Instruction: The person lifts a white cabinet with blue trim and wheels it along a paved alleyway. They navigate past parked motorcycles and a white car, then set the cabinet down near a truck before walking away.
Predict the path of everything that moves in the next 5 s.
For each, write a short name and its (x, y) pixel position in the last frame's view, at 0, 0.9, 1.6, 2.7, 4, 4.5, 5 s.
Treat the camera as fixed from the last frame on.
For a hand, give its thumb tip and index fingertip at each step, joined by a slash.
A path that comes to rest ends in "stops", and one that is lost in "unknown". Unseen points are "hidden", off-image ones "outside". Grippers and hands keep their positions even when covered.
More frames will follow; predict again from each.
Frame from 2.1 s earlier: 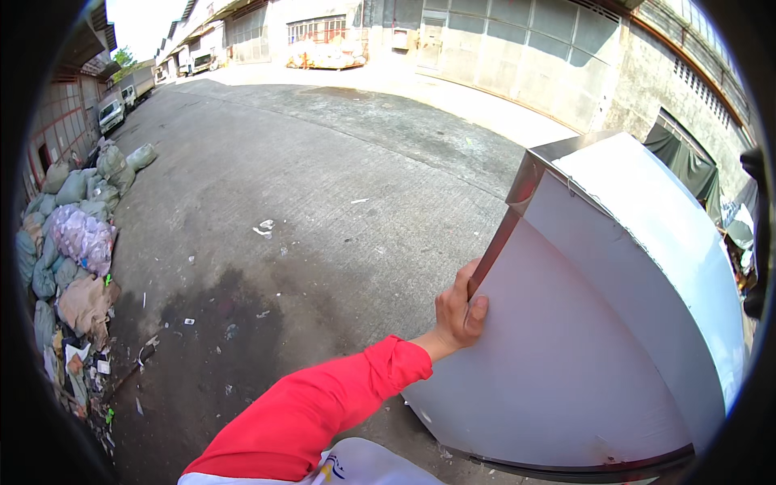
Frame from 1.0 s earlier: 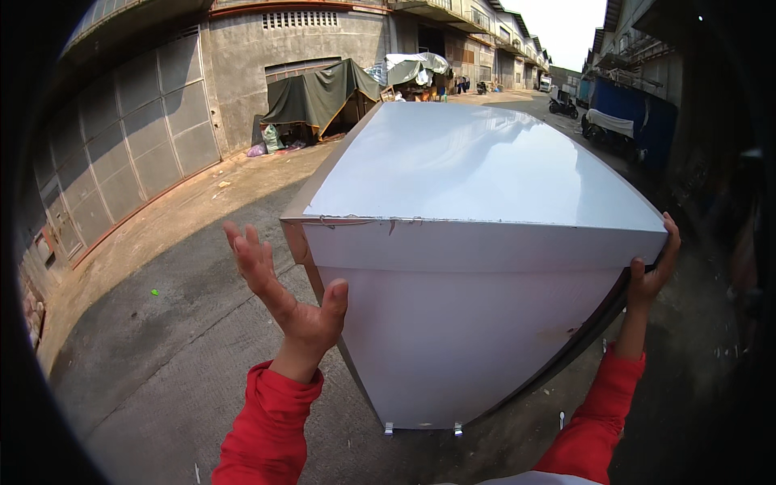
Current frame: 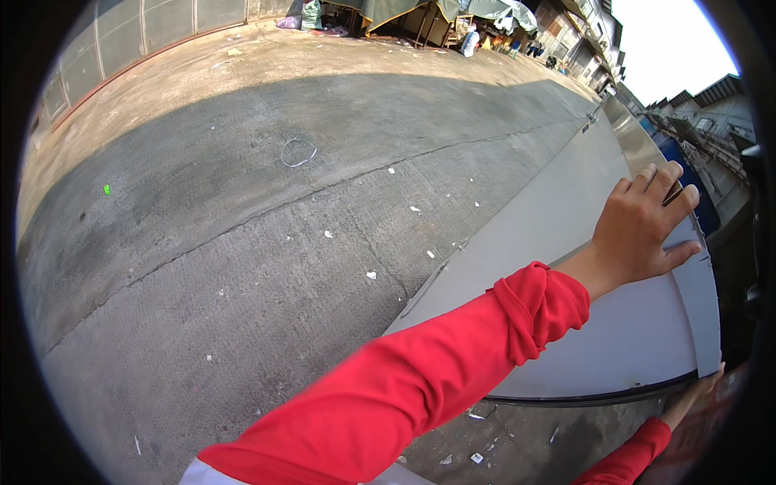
white wheeled cabinet with blue trim: (606, 309) (601, 154) (612, 127) (605, 122) (617, 119) stops
left hand: (691, 246)/(687, 191) (623, 105)/(621, 106) (595, 80)/(595, 82) (588, 74)/(588, 74) (612, 96)/(611, 95) stops
right hand: (719, 366)/(715, 351) (698, 225)/(690, 221) (652, 146)/(649, 152) (632, 122)/(634, 124) stops

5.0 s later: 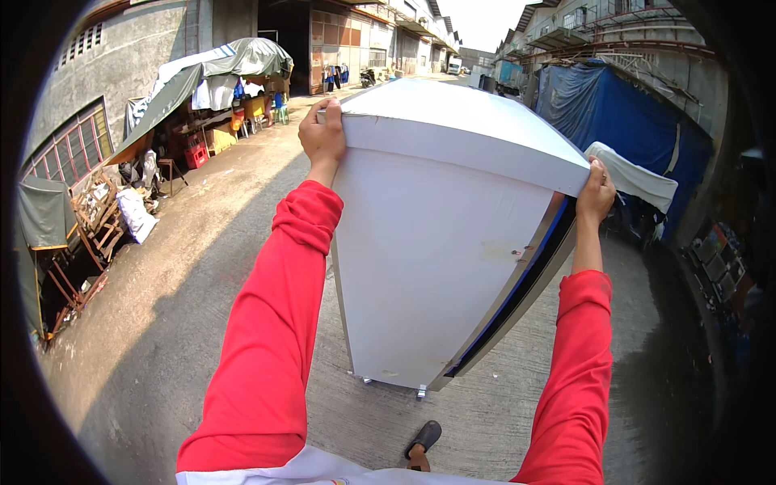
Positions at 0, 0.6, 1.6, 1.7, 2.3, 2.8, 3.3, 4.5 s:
white wheeled cabinet with blue trim: (436, 230) (449, 138) (464, 105) (466, 103) (474, 96) (461, 93) (458, 89) (463, 80)
left hand: (333, 99)/(331, 102) (367, 75)/(370, 74) (423, 70)/(420, 68) (430, 70)/(428, 69) (447, 72)/(444, 73) (431, 67)/(428, 67) (431, 67)/(428, 67) (449, 70)/(448, 69)
right hand: (595, 161)/(590, 158) (503, 99)/(506, 101) (493, 85)/(496, 86) (495, 85)/(497, 85) (494, 83)/(495, 84) (482, 78)/(483, 79) (477, 76)/(478, 77) (475, 75)/(476, 75)

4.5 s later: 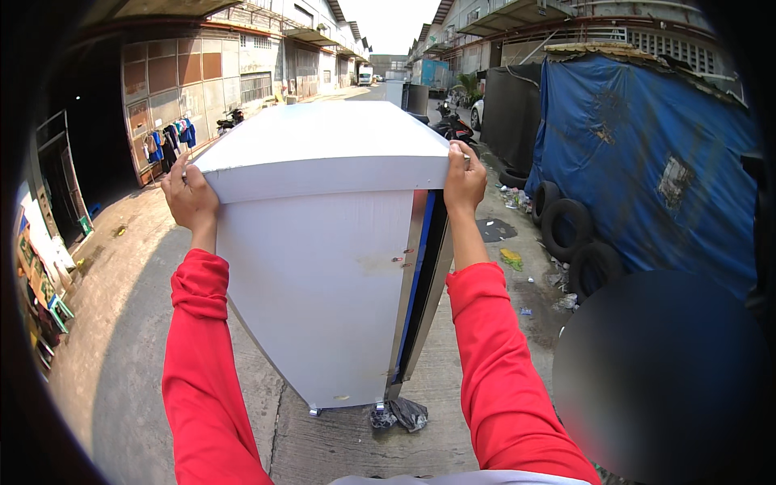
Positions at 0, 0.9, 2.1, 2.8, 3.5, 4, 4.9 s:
white wheeled cabinet with blue trim: (327, 249) (328, 144) (339, 111) (347, 105) (343, 100) (348, 98) (356, 92)
left hand: (188, 166)/(185, 155) (256, 100)/(252, 100) (304, 87)/(300, 88) (318, 85)/(315, 86) (319, 86)/(319, 86) (326, 83)/(326, 84) (340, 83)/(339, 83)
right hand: (452, 147)/(452, 146) (366, 97)/(369, 97) (365, 88)/(367, 87) (364, 85)/(365, 85) (359, 85)/(361, 84) (361, 83)/(363, 84) (368, 83)/(369, 83)

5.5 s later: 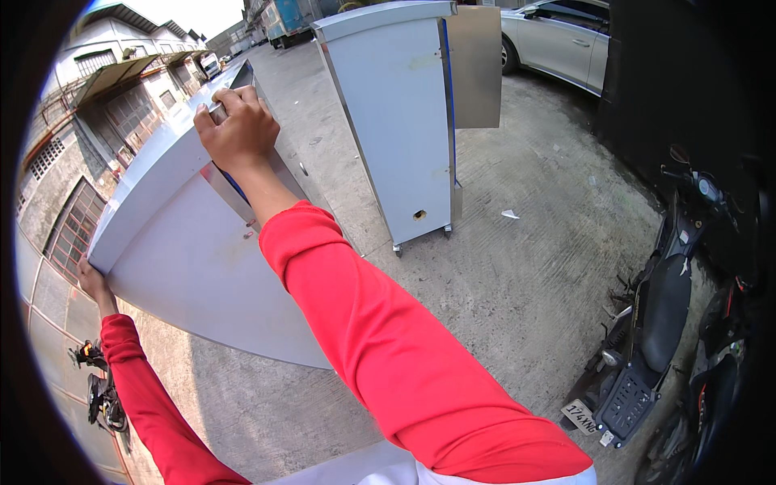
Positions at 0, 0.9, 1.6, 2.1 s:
white wheeled cabinet with blue trim: (200, 242) (232, 112) (243, 83) (252, 70)
left hand: (82, 255)/(85, 248) (177, 104)/(177, 108) (197, 81)/(196, 86) (217, 65)/(215, 68)
right hand: (207, 108)/(220, 97) (260, 47)/(263, 46) (254, 45)/(256, 44) (265, 37)/(267, 36)

